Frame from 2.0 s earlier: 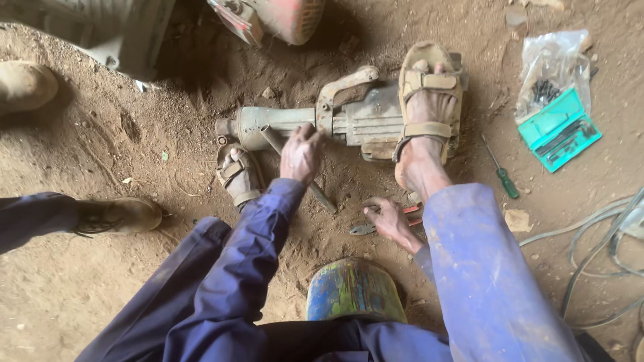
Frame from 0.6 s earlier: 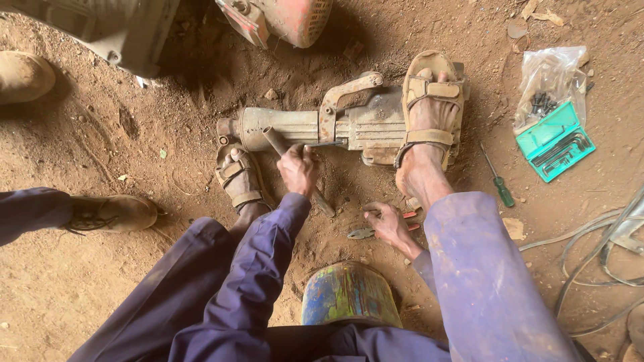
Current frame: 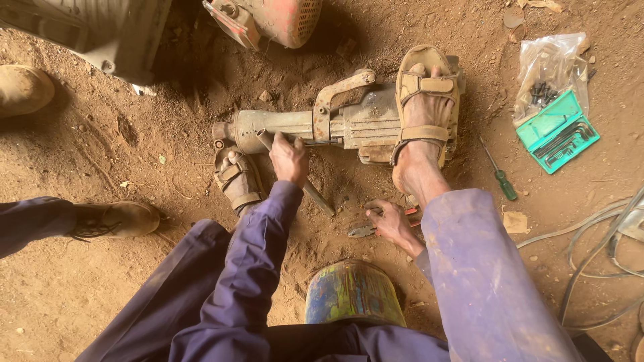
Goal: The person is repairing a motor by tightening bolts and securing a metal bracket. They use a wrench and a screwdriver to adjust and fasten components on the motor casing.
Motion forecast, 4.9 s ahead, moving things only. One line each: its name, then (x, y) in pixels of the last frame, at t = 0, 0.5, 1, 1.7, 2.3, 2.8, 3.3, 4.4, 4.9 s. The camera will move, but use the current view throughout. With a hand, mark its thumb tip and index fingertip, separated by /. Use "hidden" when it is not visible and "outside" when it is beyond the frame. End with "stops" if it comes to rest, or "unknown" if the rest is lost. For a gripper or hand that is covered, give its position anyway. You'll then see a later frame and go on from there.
metal hex key wrench: (314, 143) (315, 143) (316, 146) (353, 208) (362, 201) (369, 194) (366, 193) (324, 173) (328, 144)
left hand: (299, 136)/(294, 143) (300, 138)/(296, 144) (298, 131)/(293, 133) (352, 177)/(354, 176) (339, 138)/(337, 141) (342, 135)/(341, 145) (345, 135)/(344, 144) (326, 150)/(325, 145) (326, 143)/(325, 140)
right hand: (368, 213)/(368, 208) (368, 213)/(368, 207) (368, 214)/(368, 208) (358, 209)/(349, 210) (394, 153)/(391, 158) (372, 204)/(375, 213) (370, 205)/(370, 210) (338, 183)/(331, 189) (334, 166)/(323, 166)

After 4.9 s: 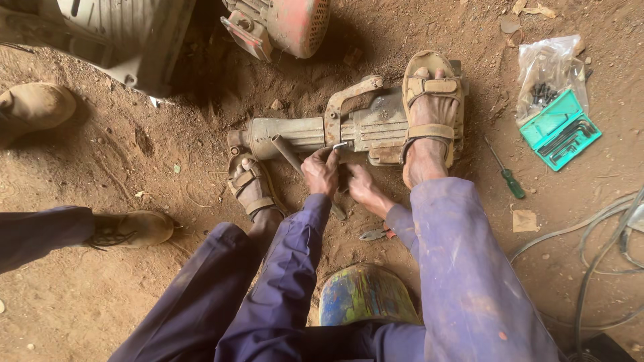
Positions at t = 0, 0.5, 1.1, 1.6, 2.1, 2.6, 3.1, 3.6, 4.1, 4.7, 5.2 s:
metal hex key wrench: (337, 149) (337, 153) (339, 156) (341, 163) (338, 167) (338, 155) hidden hidden hidden hidden hidden
left hand: (336, 147)/(335, 145) (337, 145)/(334, 143) (336, 141)/(336, 148) (336, 146)/(334, 150) (330, 153)/(336, 144) (333, 175)/(342, 165) (331, 109)/(325, 117) (332, 127)/(324, 128) (331, 144)/(326, 147) (340, 162)/(339, 161) (338, 161)/(339, 155)
right hand: (344, 170)/(333, 170) (342, 165)/(329, 164) (346, 157)/(331, 162) (341, 179)/(332, 185) (346, 164)/(340, 179) (356, 188)/(352, 196) (360, 232)/(358, 233) (363, 219)/(361, 220) (382, 227)/(378, 224) (416, 161)/(413, 158) (416, 158)/(412, 155)

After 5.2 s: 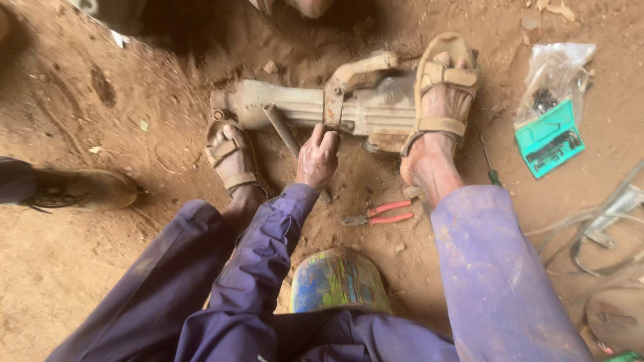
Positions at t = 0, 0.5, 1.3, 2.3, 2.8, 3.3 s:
left hand: (332, 141)/(335, 135) (334, 106)/(330, 98) (351, 171)/(355, 165) (346, 119)/(346, 136) stops
right hand: (410, 148)/(406, 144) (412, 147)/(408, 144) (403, 147)/(399, 144) (399, 162)/(395, 160) (375, 202)/(369, 202) (377, 202)/(372, 203)

